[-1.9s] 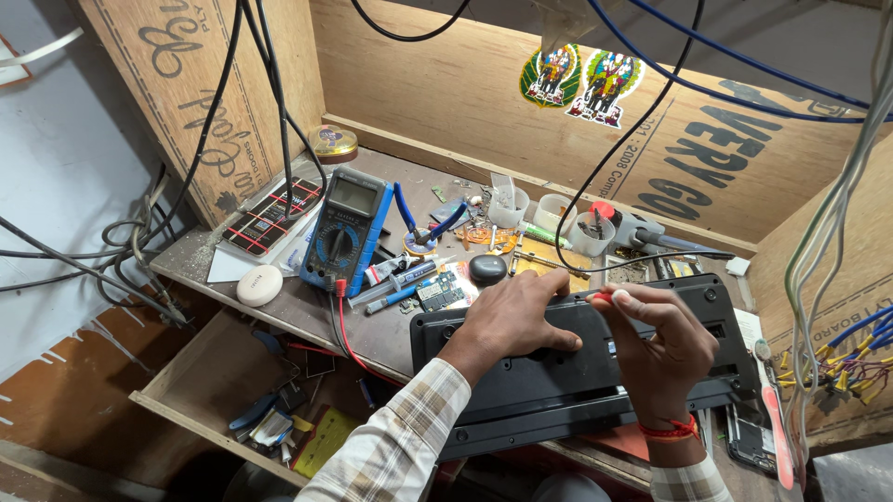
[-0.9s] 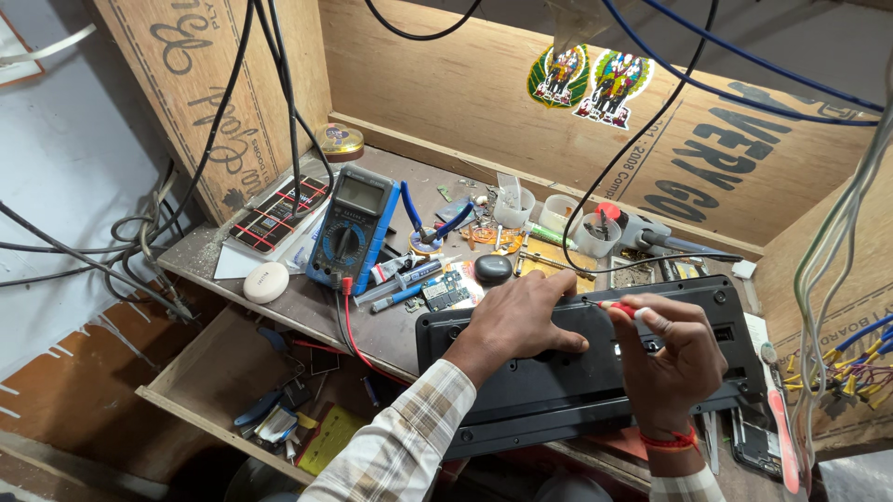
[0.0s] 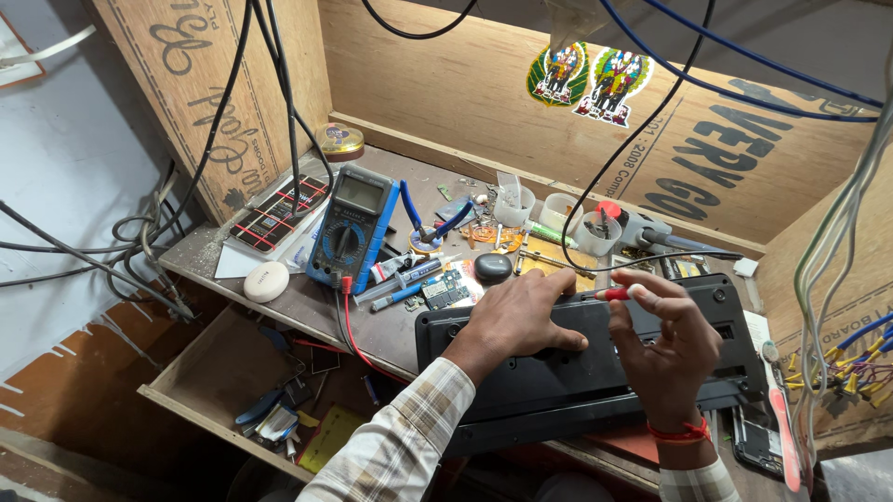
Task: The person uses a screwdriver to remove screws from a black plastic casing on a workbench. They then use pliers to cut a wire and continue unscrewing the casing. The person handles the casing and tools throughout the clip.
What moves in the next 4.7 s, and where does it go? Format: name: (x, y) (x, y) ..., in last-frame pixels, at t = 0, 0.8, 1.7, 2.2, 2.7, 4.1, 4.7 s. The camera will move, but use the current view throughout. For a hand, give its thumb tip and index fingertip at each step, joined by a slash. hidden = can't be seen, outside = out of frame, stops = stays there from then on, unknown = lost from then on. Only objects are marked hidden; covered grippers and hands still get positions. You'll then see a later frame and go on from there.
red screwdriver with white cap: (610, 294) (599, 298) (627, 302) (627, 301) (629, 300) (613, 290) (628, 288)
right hand: (611, 301)/(635, 296) (596, 304)/(615, 303) (627, 303)/(659, 309) (632, 304)/(666, 308) (636, 301)/(674, 304) (611, 294)/(639, 290) (637, 285)/(673, 281)

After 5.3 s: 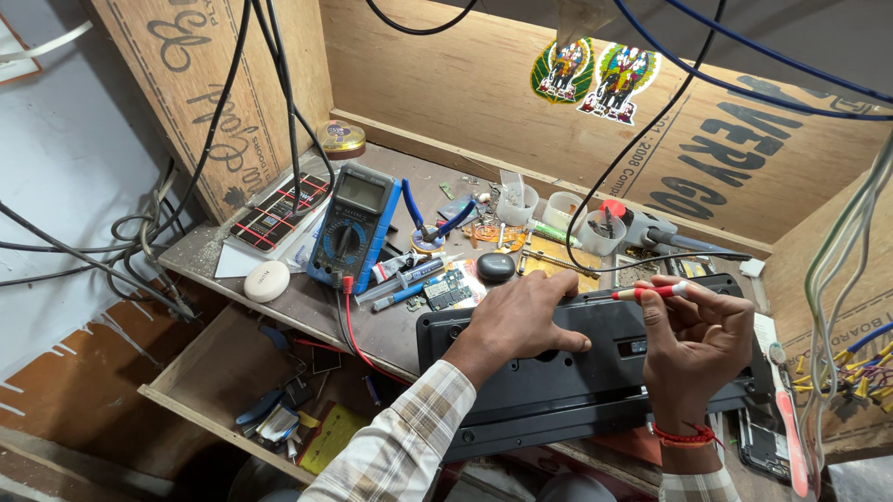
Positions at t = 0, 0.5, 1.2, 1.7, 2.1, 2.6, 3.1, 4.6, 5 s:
red screwdriver with white cap: (638, 294) (618, 301) (611, 277) (611, 272) (616, 270) (612, 272) (611, 273) (615, 278) (608, 272)
right hand: (652, 290)/(694, 290) (608, 302)/(641, 305) (611, 280)/(630, 269) (608, 271)/(626, 259) (618, 274)/(636, 258) (614, 275)/(631, 262) (612, 272)/(629, 257) (607, 273)/(627, 268) (604, 266)/(623, 252)

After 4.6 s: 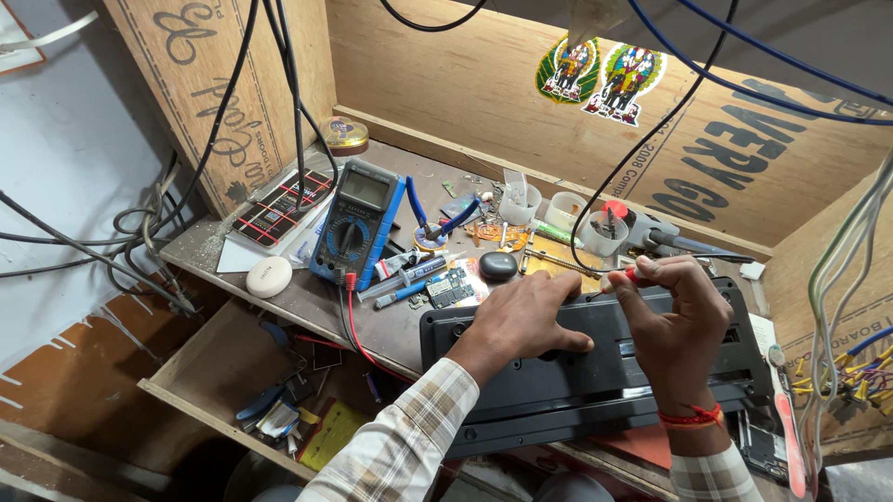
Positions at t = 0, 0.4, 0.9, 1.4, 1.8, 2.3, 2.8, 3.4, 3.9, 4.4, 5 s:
black plastic keyboard casing: (596, 367) (595, 366) (595, 366) (596, 367) (596, 366) (594, 366) (596, 365) (599, 364) (589, 364) (585, 378) (589, 384)
red screwdriver with white cap: (622, 278) (615, 272) (633, 272) (620, 271) (605, 278) (622, 274) (617, 272) (647, 283) (621, 283) (711, 404) (717, 453)
left hand: (592, 349)/(568, 296) (592, 350)/(569, 295) (591, 351)/(571, 295) (594, 352)/(571, 296) (595, 350)/(571, 295) (590, 349)/(567, 297) (592, 350)/(569, 296) (587, 343)/(564, 298) (580, 338)/(559, 303) (574, 345)/(565, 304) (575, 348)/(566, 312)
right hand: (615, 273)/(635, 268) (611, 266)/(631, 252) (632, 270)/(660, 253) (622, 275)/(641, 256) (604, 284)/(618, 272) (617, 268)/(643, 260) (612, 281)/(637, 256) (648, 285)/(698, 267) (619, 284)/(661, 263) (706, 408)/(736, 374) (715, 460)/(735, 424)

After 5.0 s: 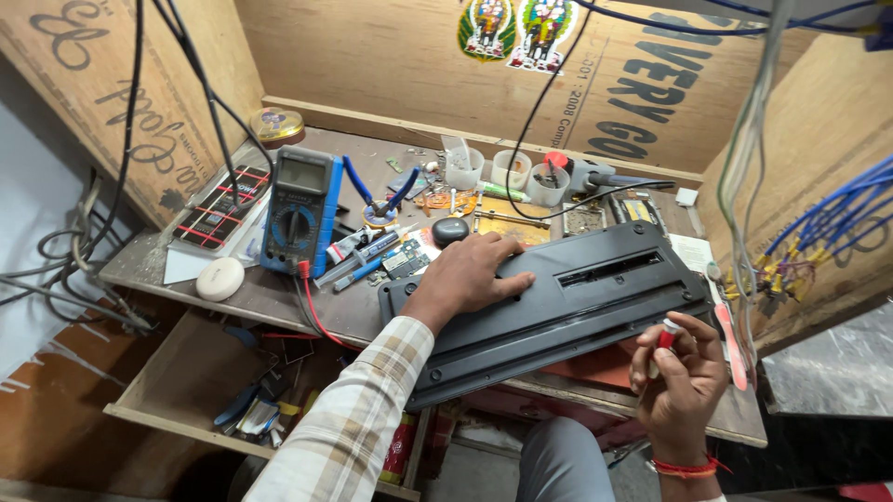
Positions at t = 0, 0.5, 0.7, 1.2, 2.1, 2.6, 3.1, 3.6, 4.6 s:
black plastic keyboard casing: (547, 310) (550, 315) (556, 326) stops
red screwdriver with white cap: (661, 344) (652, 353) (656, 359) (669, 360) (672, 366) (674, 370) (676, 377) (671, 379) (688, 402)
left hand: (530, 280)/(519, 251) (532, 284)/(522, 253) (525, 265)/(514, 228) (340, 394)/(341, 398) (395, 393)/(381, 402) (389, 401)/(373, 411) (361, 416)/(359, 410) (391, 429)/(391, 420) outside/(408, 490)
right hand: (661, 351)/(672, 317) (652, 355)/(664, 323) (657, 363)/(670, 331) (668, 364)/(677, 339) (671, 367)/(677, 341) (671, 374)/(682, 345) (675, 381)/(684, 345) (670, 383)/(677, 351) (684, 400)/(694, 369)

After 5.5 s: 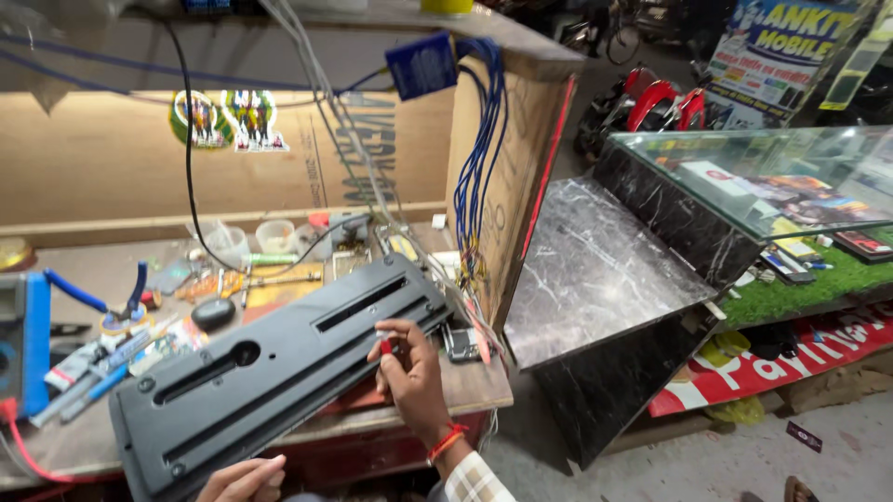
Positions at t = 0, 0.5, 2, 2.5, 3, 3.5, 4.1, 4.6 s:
black plastic keyboard casing: (286, 370) (286, 370) (312, 314) (310, 317) (274, 344) (272, 350) (277, 338) (271, 307)
red screwdriver with white cap: (385, 351) (370, 343) (366, 362) (357, 377) (374, 407) (414, 413) (449, 308) (414, 262)
left hand: (278, 464)/(276, 453) (307, 355)/(306, 347) (286, 281)/(271, 281) (300, 271)/(277, 286) (300, 268)/(278, 270) (317, 285)/(289, 295) (335, 284)/(308, 281) (334, 268)/(296, 269)
right hand: (385, 356)/(378, 325) (371, 346)/(366, 318) (350, 372)/(346, 367) (327, 377)/(328, 373) (341, 409)/(339, 406) (375, 414)/(375, 409) (421, 307)/(423, 302) (391, 259)/(391, 253)

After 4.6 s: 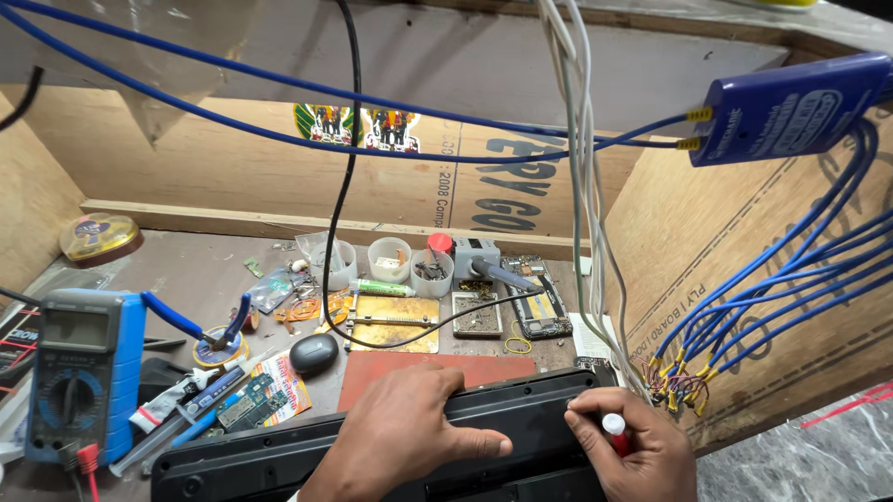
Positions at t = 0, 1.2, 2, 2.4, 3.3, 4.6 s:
black plastic keyboard casing: (391, 464) (405, 458) (403, 460) (407, 456) (439, 463) (444, 468)
red screwdriver with white cap: (618, 441) (634, 497) (627, 501) (634, 493) (645, 473) (655, 458)
left hand: (503, 455)/(436, 419) (521, 489)/(478, 398) (506, 475)/(511, 386) (508, 470)/(513, 359) (504, 437)/(526, 407) (506, 446)/(527, 415)
right hand: (574, 417)/(577, 409) (593, 457)/(597, 456) (586, 464)/(591, 465) (584, 464)/(593, 462) (606, 437)/(611, 442) (616, 437)/(621, 423)

